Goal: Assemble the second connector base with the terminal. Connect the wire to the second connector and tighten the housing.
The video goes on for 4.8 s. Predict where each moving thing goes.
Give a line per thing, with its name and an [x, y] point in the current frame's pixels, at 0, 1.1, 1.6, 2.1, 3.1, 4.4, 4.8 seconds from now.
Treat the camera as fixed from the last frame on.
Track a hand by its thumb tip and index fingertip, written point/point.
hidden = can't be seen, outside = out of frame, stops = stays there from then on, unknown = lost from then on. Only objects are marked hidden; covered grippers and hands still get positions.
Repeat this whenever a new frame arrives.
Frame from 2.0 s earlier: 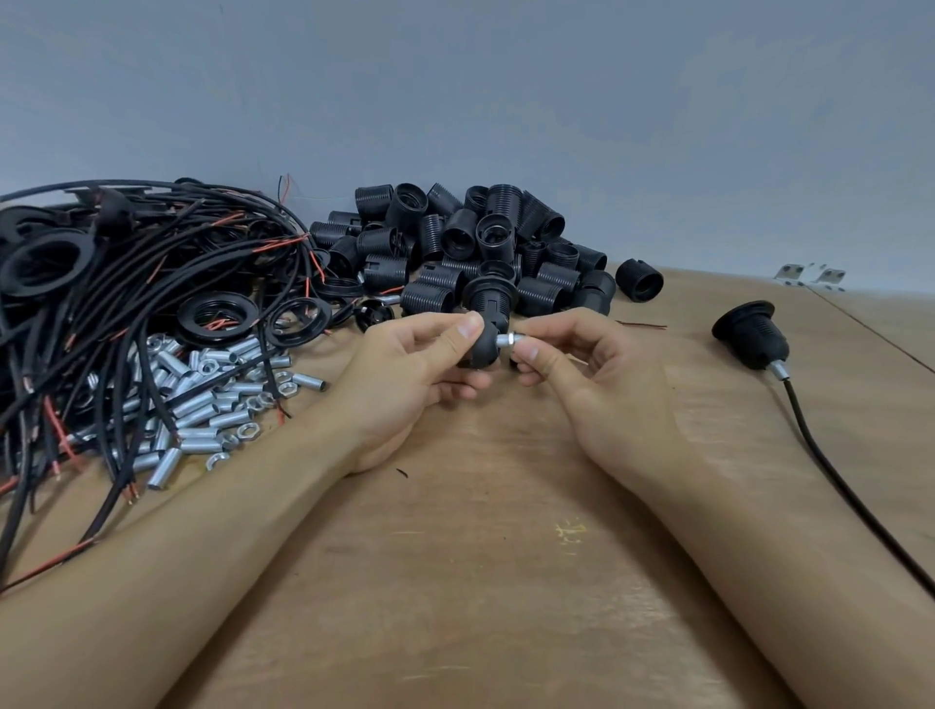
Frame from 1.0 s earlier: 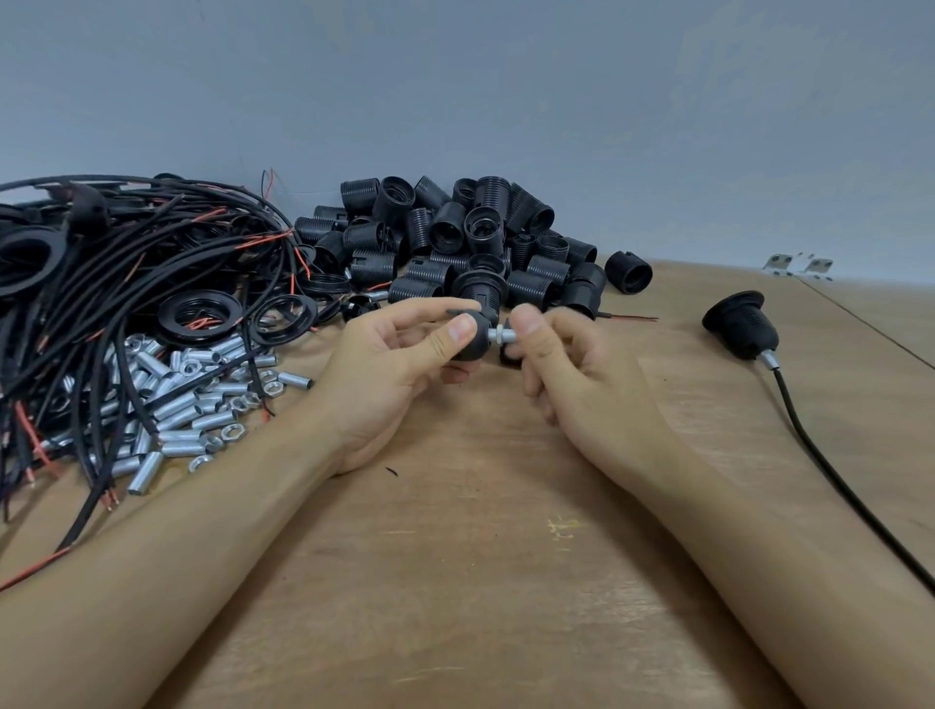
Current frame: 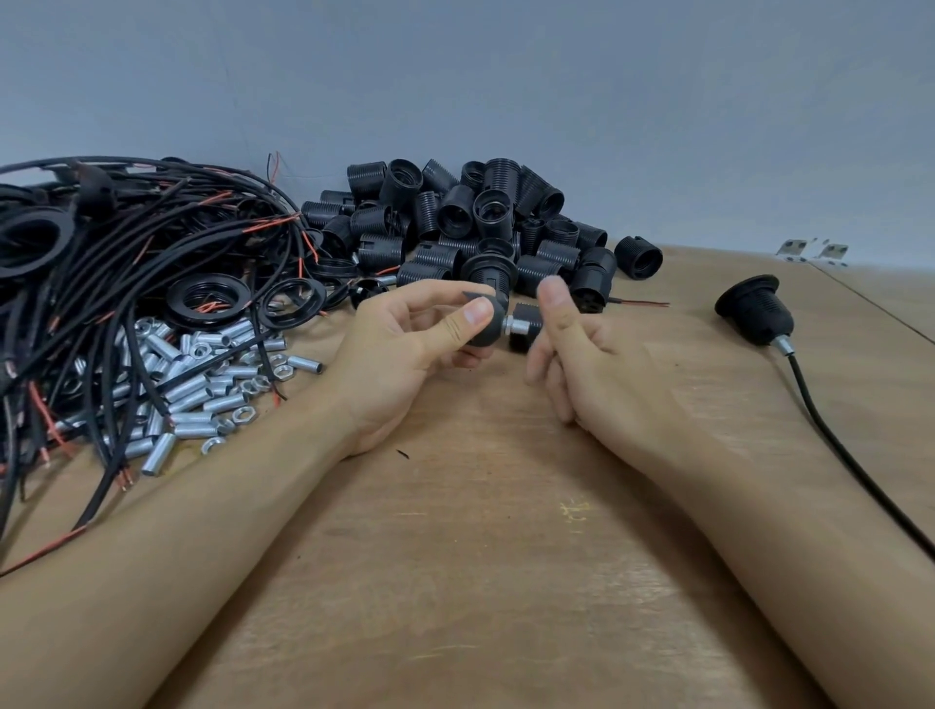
black dome socket cap: [486, 322] [502, 326] [500, 315] [503, 332] [502, 346] [617, 244] [697, 222]
threaded metal tube with nut: [517, 326] [532, 328] [524, 322] [525, 333] [523, 343] [622, 272] [699, 255]
black two-wire cable: hidden hidden hidden hidden hidden [430, 306] [390, 279]
left hand: [483, 312]/[496, 298] [510, 321]/[505, 295] [507, 343]/[512, 295] [197, 268]/[165, 258] [280, 249]/[210, 218] [453, 290]/[456, 267] [420, 272]/[389, 279]
right hand: [538, 284]/[527, 371] [548, 282]/[542, 360] [532, 298]/[545, 352] [530, 305]/[534, 357] [527, 310]/[532, 361] [630, 255]/[622, 288] [689, 245]/[687, 262]

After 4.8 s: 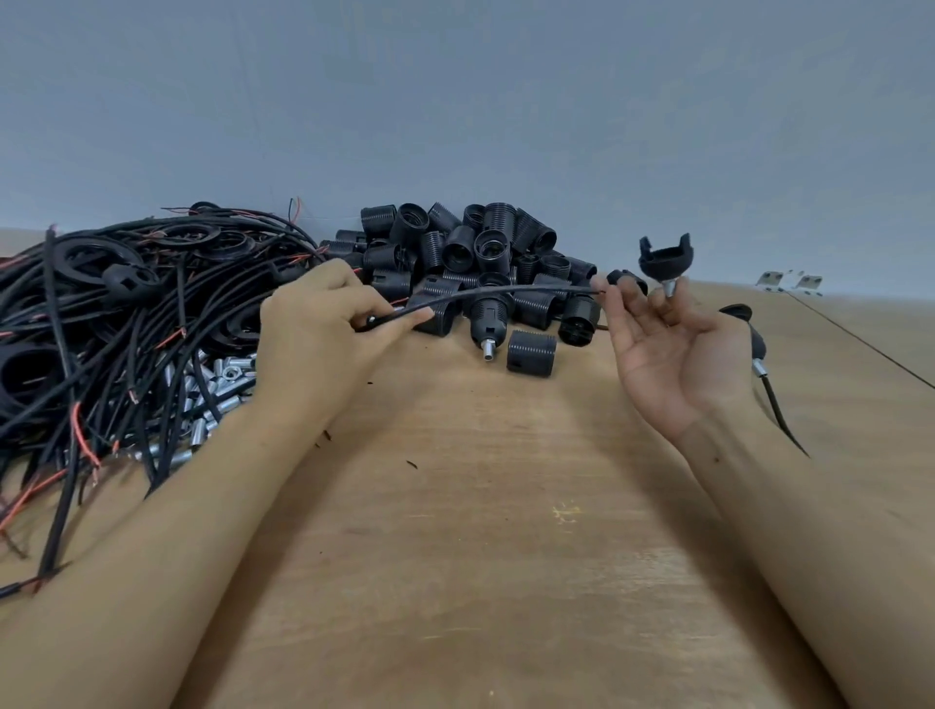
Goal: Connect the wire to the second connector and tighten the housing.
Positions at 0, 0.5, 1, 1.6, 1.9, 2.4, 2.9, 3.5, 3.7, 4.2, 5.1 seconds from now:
black dome socket cap: [666, 260] [503, 332] [521, 333] [511, 345] [513, 345] [502, 371] [521, 346] [512, 351] [504, 341] [477, 361] [545, 334]
threaded metal tube with nut: [669, 288] [523, 345] hidden hidden hidden [523, 363] [524, 358] [527, 352] [527, 349] [502, 370] [565, 343]
black two-wire cable: [402, 310] [377, 296] [351, 289] [334, 284] [332, 275] [314, 257] [326, 279] [306, 261] [281, 288] [339, 285] [446, 299]
left hand: [428, 303]/[400, 309] [422, 270]/[453, 277] [445, 302]/[455, 302] [433, 295]/[443, 294] [442, 302]/[452, 303] [447, 313]/[457, 316] [441, 293]/[449, 293] [461, 309]/[470, 306] [479, 325]/[480, 306] [471, 330]/[464, 329] [395, 265]/[420, 291]
right hand: [661, 279]/[658, 294] [527, 342]/[524, 358] [536, 348]/[542, 357] [525, 363]/[533, 368] [528, 363]/[533, 367] [524, 368]/[530, 370] [538, 361]/[535, 358] [528, 373]/[532, 362] [527, 363]/[526, 355] [501, 380]/[503, 365] [567, 351]/[564, 351]

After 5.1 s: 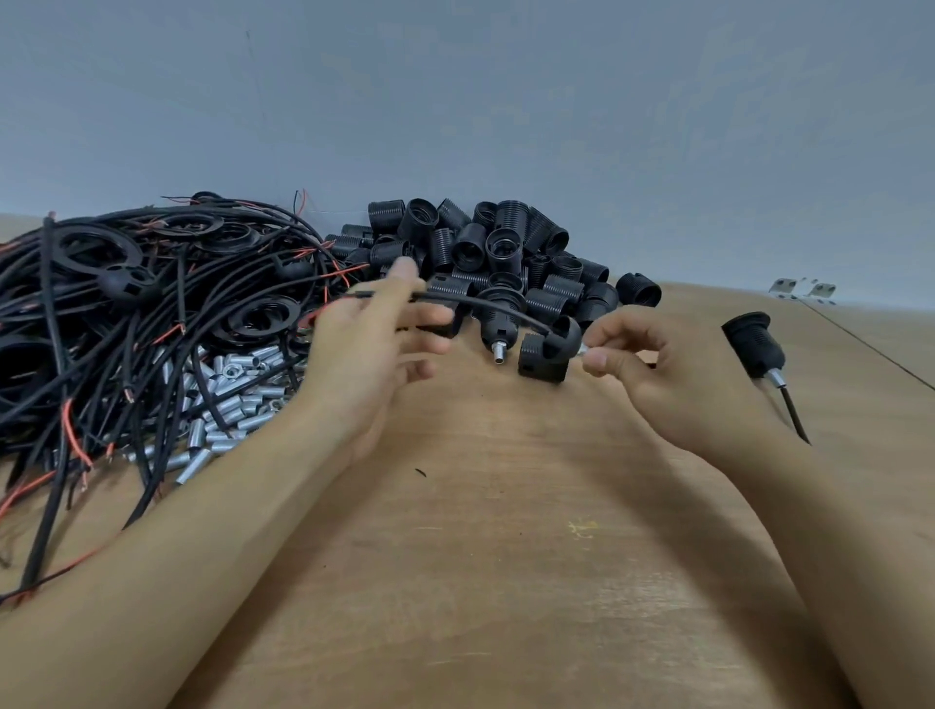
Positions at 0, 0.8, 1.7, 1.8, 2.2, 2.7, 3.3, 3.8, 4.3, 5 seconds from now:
black dome socket cap: [562, 339] [536, 423] [585, 416] [588, 414] [586, 443] [581, 447] [598, 435] hidden hidden hidden
black two-wire cable: [460, 300] [687, 422] [741, 448] [747, 447] [745, 449] [737, 451] [779, 455] [745, 453] [728, 469] [712, 473]
black threaded socket body: [542, 361] [542, 361] [509, 389] [507, 389] [494, 405] [470, 381] [484, 387] [481, 399] [488, 414] [492, 422]
left hand: [408, 263]/[433, 290] [471, 345]/[484, 365] [516, 423]/[527, 350] [516, 417]/[522, 345] [517, 441]/[525, 377] [522, 361]/[515, 368] [525, 419]/[522, 363] [514, 429]/[506, 402] [523, 432]/[517, 407] [515, 431]/[516, 417]
right hand: [584, 357]/[583, 357] [513, 399]/[503, 397] [559, 333]/[556, 345] [558, 329]/[560, 335] [526, 361]/[533, 377] [522, 376]/[529, 388] [536, 367]/[534, 375] [517, 373]/[519, 385] [496, 394]/[509, 416] [490, 395]/[502, 406]

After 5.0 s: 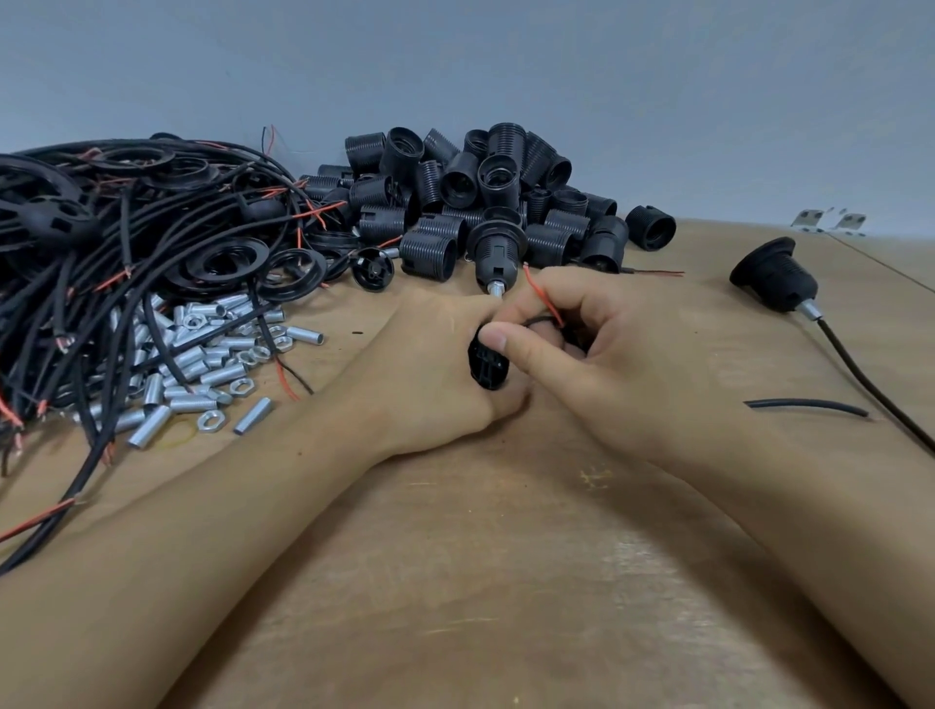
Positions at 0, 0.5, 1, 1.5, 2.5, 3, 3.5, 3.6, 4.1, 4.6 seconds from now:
black dome socket cap: hidden [558, 403] [566, 400] [575, 389] hidden hidden hidden hidden hidden hidden
black two-wire cable: [757, 403] [748, 408] [758, 411] [765, 404] [752, 369] [747, 386] [741, 392] [742, 394] [737, 398] [725, 406]
black threaded socket body: [489, 358] [484, 358] [489, 345] [474, 314] [460, 333] [465, 331] [461, 328] [461, 327] [466, 332] [463, 338]
left hand: [518, 374]/[518, 359] [531, 384]/[519, 341] [531, 385]/[502, 322] [498, 349]/[534, 271] [488, 360]/[501, 315] [487, 355]/[493, 313] [486, 352]/[491, 311] [485, 349]/[492, 307] [487, 347]/[482, 313] [482, 363]/[487, 325]
right hand: [487, 329]/[502, 342] [482, 337]/[492, 346] [508, 287]/[474, 308] [526, 283]/[509, 221] [507, 319]/[510, 339] [507, 330]/[510, 344] [503, 329]/[502, 341] [501, 328]/[503, 341] [497, 333]/[501, 344] [476, 339]/[487, 351]

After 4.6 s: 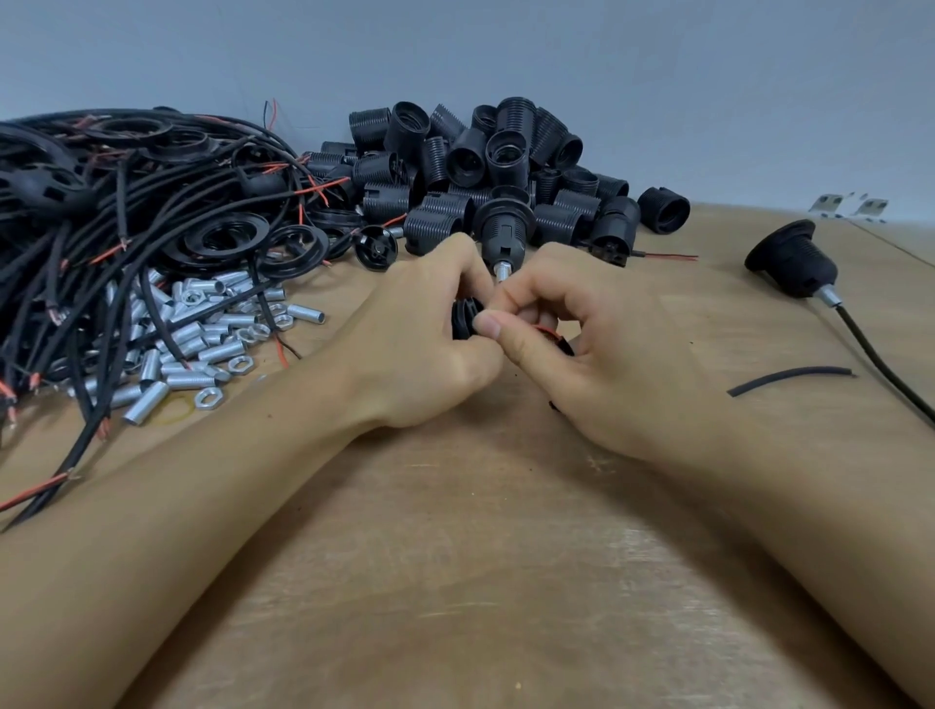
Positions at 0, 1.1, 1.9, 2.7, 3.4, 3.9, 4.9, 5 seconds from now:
black dome socket cap: hidden [550, 331] [551, 310] [541, 276] [511, 317] [514, 308] [558, 256] [554, 263]
threaded metal tube with nut: hidden [578, 363] [587, 326] [572, 285] [555, 302] [544, 314] [589, 276] [585, 284]
black two-wire cable: [742, 389] [688, 412] [684, 400] [873, 378] [804, 389] [832, 415] [887, 432] [884, 426]
black threaded socket body: [467, 317] [471, 305] [491, 300] [487, 273] [473, 313] [473, 302] [511, 242] [510, 250]
black plastic shade ring: [225, 237] [225, 237] [225, 237] [225, 237] [225, 237] [225, 237] [453, 218] [472, 238]
left hand: [487, 343]/[492, 304] [473, 339]/[487, 274] [504, 338]/[557, 239] [505, 236]/[506, 250] [455, 237]/[498, 268] [457, 209]/[457, 281] [468, 222]/[446, 173] [466, 230]/[470, 209]
right hand: [481, 317]/[493, 331] [544, 347]/[522, 292] [560, 280]/[527, 269] [531, 298]/[535, 282] [502, 310]/[503, 335] [488, 326]/[487, 303] [534, 281]/[537, 234] [523, 295]/[528, 238]

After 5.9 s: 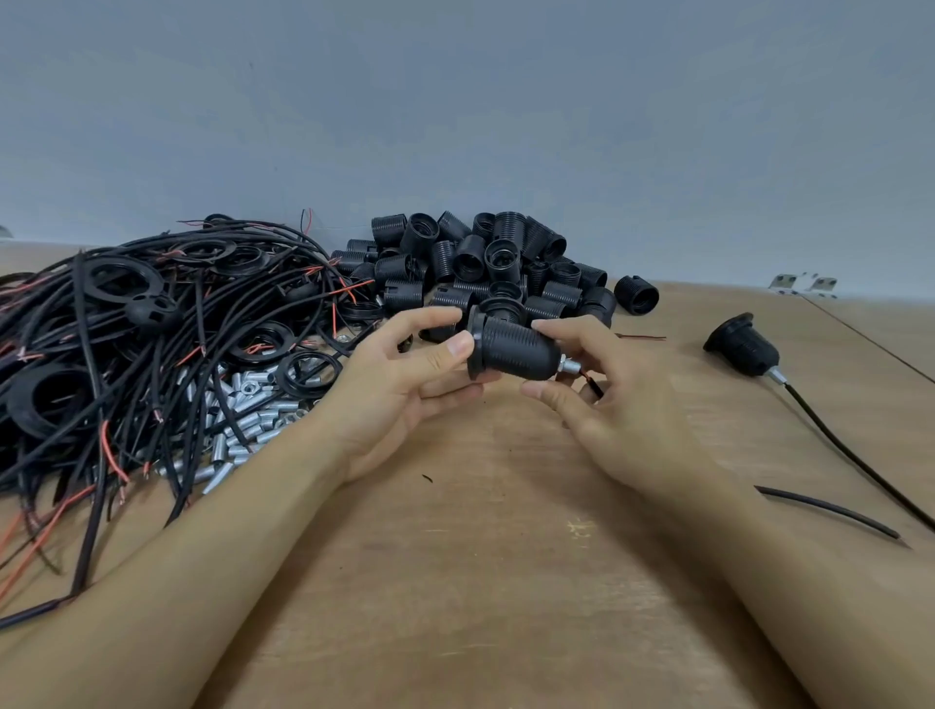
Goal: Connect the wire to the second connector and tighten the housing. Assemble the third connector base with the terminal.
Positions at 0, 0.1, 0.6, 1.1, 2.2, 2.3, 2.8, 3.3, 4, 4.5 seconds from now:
black dome socket cap: [544, 357] [543, 359] [533, 375] [548, 363] [542, 373] [545, 372] [544, 371] [550, 370] [643, 301] [717, 354]
threaded metal tube with nut: [570, 365] [571, 367] [572, 370] [574, 372] [567, 379] [570, 380] [567, 380] [572, 377] [662, 322] hidden
black two-wire cable: [768, 491] [768, 487] [783, 484] [799, 504] [792, 504] [795, 505] [795, 506] [803, 506] [851, 499] [909, 536]
black threaded socket body: [505, 346] [505, 351] [492, 377] [512, 358] [504, 368] [507, 367] [506, 364] [513, 364] [613, 287] [694, 347]
black plastic shade ring: [476, 342] [475, 348] [462, 380] [486, 357] [475, 367] [479, 366] [481, 363] [492, 362] [600, 281] [683, 341]
left hand: [465, 343]/[470, 321] [467, 345]/[475, 305] [463, 329]/[485, 384] [467, 333]/[464, 292] [469, 358]/[484, 324] [477, 377]/[486, 330] [414, 317]/[437, 300] [446, 322]/[473, 304] [472, 339]/[481, 352] [475, 367]/[478, 381]
right hand: [524, 385]/[529, 329] [528, 388]/[526, 327] [528, 395]/[517, 335] [534, 379]/[531, 351] [526, 396]/[525, 353] [533, 386]/[528, 360] [525, 384]/[534, 365] [534, 382]/[532, 361] [621, 305]/[631, 289] [700, 348]/[739, 340]

